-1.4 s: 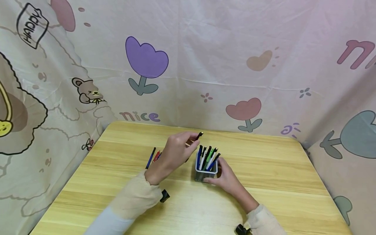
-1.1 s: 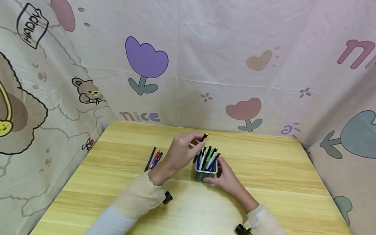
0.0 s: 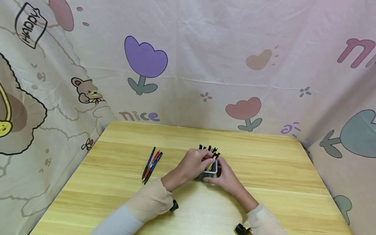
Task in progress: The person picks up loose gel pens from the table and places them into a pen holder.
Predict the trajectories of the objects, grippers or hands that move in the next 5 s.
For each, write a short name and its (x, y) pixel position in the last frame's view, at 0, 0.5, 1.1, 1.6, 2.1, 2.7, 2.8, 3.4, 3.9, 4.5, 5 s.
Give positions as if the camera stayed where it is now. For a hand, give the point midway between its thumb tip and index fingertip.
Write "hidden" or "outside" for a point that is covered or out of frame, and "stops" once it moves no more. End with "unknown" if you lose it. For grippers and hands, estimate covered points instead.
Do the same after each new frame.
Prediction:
blue gel pen: (149, 163) (149, 163) (149, 163) (149, 163) hidden hidden hidden (149, 163) (148, 161) (157, 154) (178, 147)
left hand: (211, 161) (211, 164) (210, 160) (196, 152) (171, 145) (154, 146) (153, 147) (149, 151) (148, 156) (159, 144) (180, 138)

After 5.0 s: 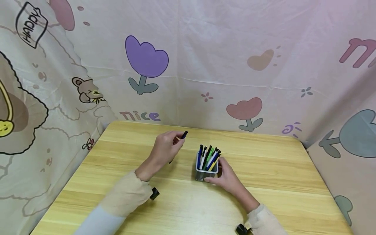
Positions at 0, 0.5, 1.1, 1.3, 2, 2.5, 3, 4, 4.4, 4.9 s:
blue gel pen: (179, 148) (198, 146) (207, 157) (207, 159) (209, 165) stops
left hand: (181, 138) (199, 138) (208, 148) (208, 151) (209, 158) (210, 158) (209, 158) (188, 148) (176, 150) (161, 151)

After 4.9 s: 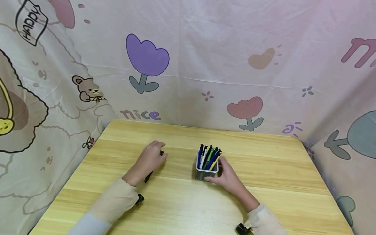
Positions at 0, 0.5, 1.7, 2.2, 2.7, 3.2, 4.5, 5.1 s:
red gel pen: (153, 164) (152, 164) (151, 164) (152, 164) (154, 158) (168, 152) (209, 152) (211, 162)
left hand: (162, 151) (154, 156) (152, 158) (152, 160) (156, 153) (170, 144) (211, 148) (212, 158)

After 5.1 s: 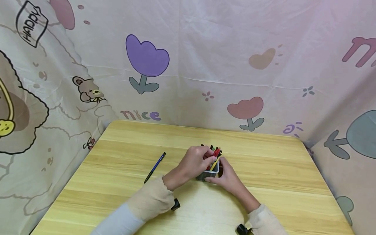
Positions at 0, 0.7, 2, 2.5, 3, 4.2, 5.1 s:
left hand: (213, 159) (213, 163) (204, 153) (182, 146) (168, 153) (158, 159) (162, 155)

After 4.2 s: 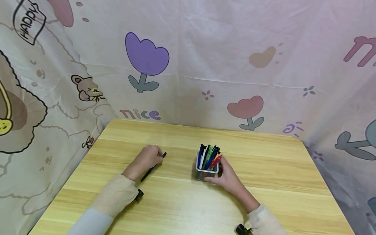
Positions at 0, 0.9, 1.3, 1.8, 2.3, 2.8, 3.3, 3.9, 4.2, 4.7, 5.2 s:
blue gel pen with black grip: (154, 166) (156, 162) (164, 158) (179, 153) (194, 152) (211, 149) (211, 158) (211, 162) stops
left hand: (157, 159) (161, 155) (169, 151) (185, 145) (199, 142) (208, 144) (210, 151) (208, 157) stops

